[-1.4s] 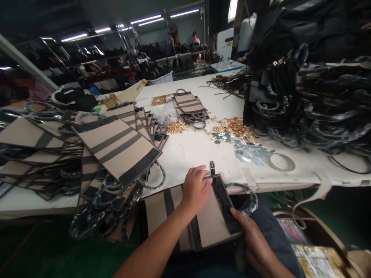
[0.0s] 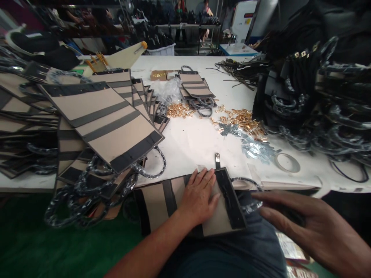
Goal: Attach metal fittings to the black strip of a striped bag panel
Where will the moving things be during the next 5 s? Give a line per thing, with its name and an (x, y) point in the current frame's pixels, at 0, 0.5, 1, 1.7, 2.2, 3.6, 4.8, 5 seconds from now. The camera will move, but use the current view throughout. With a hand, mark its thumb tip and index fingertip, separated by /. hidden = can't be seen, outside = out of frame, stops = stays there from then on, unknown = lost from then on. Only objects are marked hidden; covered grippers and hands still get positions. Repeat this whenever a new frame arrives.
dark-handled metal hand tool: (290, 213) hidden hidden hidden hidden hidden (241, 170) (240, 168)
small silver backing plate: hidden hidden hidden hidden (251, 154) (218, 174) (222, 176) hidden
left hand: (217, 195)/(217, 177) (217, 194)/(219, 174) (217, 193)/(218, 175) (214, 191)/(218, 174) (216, 193)/(218, 175) (217, 194)/(216, 174) (218, 178)/(218, 180) (218, 178)/(218, 180)
right hand: (250, 205)/(245, 195) (227, 182)/(223, 173) (227, 182)/(222, 173) (227, 183)/(220, 172) (250, 157)/(249, 156) (220, 177)/(218, 178) (249, 141)/(252, 156) (252, 143)/(254, 157)

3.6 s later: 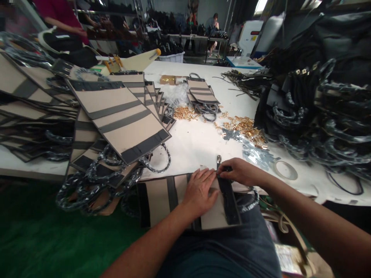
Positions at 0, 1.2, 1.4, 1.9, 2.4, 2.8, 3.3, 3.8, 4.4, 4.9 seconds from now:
striped beige and black bag panel: (188, 201) (189, 200) (190, 199) (190, 197) (190, 202) (189, 204) (190, 203) (192, 206) (197, 207) (197, 207)
dark-handled metal hand tool: hidden (243, 168) (241, 168) (232, 166) (235, 170) (215, 185) (225, 171) (231, 171) (237, 166) (231, 163)
left hand: (217, 192)/(218, 173) (219, 178)/(219, 179) (219, 177)/(219, 179) (218, 177)/(218, 178) (216, 174)/(214, 174) (212, 174)/(212, 177) (215, 175)/(213, 178) (219, 174)/(211, 178) stops
right hand: (222, 175)/(219, 177) (252, 142)/(253, 156) (254, 145)/(255, 159) (228, 154)/(233, 169) (233, 158)/(235, 174) (202, 178)/(212, 189) (232, 159)/(236, 175) (227, 162)/(231, 179) (242, 149)/(246, 166) (229, 150)/(235, 167)

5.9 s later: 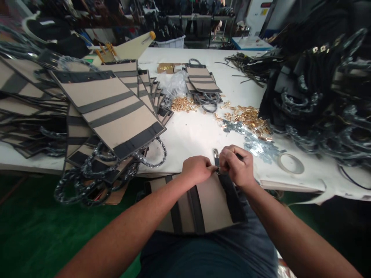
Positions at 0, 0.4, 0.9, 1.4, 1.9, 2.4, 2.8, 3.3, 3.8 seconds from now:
striped beige and black bag panel: (194, 203) (192, 201) (197, 201) (196, 208) (188, 192) (184, 190) (179, 188) (178, 193) (175, 195)
dark-handled metal hand tool: (229, 163) (234, 156) (263, 243) hidden hidden hidden (264, 188) hidden hidden
small silver backing plate: (220, 172) (220, 172) (221, 171) (204, 172) (213, 159) (206, 155) (205, 158) (205, 164) (203, 165)
left hand: (216, 167)/(210, 169) (226, 235)/(226, 200) (211, 227)/(228, 199) (203, 229)/(212, 206) (207, 207)/(219, 188) (205, 202)/(215, 182) (200, 204)/(214, 187) (196, 216)/(211, 198) (192, 222)/(205, 203)
right hand: (225, 149)/(230, 165) (224, 142)/(229, 158) (256, 206)/(241, 209) (231, 220)/(217, 199) (232, 194)/(217, 187) (234, 204)/(222, 203) (247, 185)/(243, 183) (222, 160)/(218, 159) (212, 164)/(208, 164)

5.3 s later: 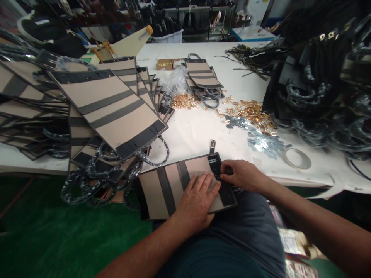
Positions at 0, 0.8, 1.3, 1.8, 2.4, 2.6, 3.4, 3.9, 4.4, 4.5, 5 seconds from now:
striped beige and black bag panel: (185, 188) (186, 184) (186, 188) (185, 187) (179, 184) (179, 182) (181, 186) (182, 190) stops
small silver backing plate: hidden hidden hidden hidden hidden hidden (251, 137) (219, 176) stops
left hand: (215, 212)/(220, 183) (215, 212)/(220, 184) (217, 212)/(220, 184) (217, 212)/(219, 183) (210, 197)/(217, 181) (205, 189)/(215, 181) (214, 209)/(217, 183) stops
right hand: (223, 176)/(223, 175) (223, 176)/(223, 176) (221, 177)/(225, 179) (220, 177)/(224, 180) (219, 172)/(217, 176) (220, 169)/(221, 173) (253, 141)/(250, 140) (225, 177)/(219, 169) (219, 179)/(217, 176) stops

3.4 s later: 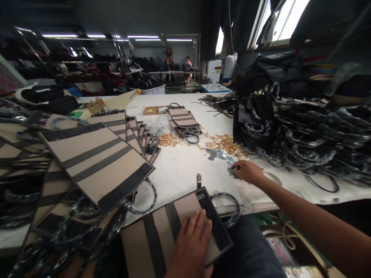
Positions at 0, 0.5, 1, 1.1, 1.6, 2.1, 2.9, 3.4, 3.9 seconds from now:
dark-handled metal hand tool: hidden hidden hidden hidden hidden hidden (230, 203) (222, 197) (218, 206)
small silver backing plate: (232, 168) (211, 214) (210, 217) (209, 217) (210, 217) stops
right hand: (235, 171)/(233, 170) (216, 214)/(210, 206) (212, 218)/(210, 214) (212, 218)/(210, 215) (214, 217)/(209, 214) (216, 217)/(209, 212) (217, 205)/(215, 206) (220, 189)/(218, 190) (221, 192)/(221, 202)

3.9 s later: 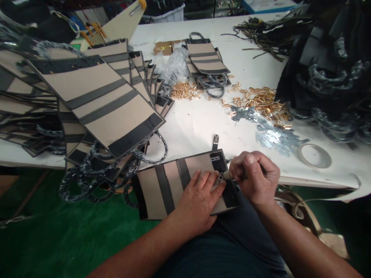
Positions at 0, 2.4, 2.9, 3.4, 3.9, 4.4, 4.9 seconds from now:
striped beige and black bag panel: (185, 185) hidden hidden (182, 182) (183, 184) (184, 186) (182, 192)
dark-handled metal hand tool: (235, 173) (195, 193) (207, 180) (202, 187) (220, 173) (229, 175) (265, 219)
right hand: (244, 158)/(241, 169) (176, 188)/(185, 194) (177, 183)/(177, 186) (188, 176)/(196, 186) (217, 163)/(225, 180) (227, 161)/(234, 178) (244, 201)/(252, 220)

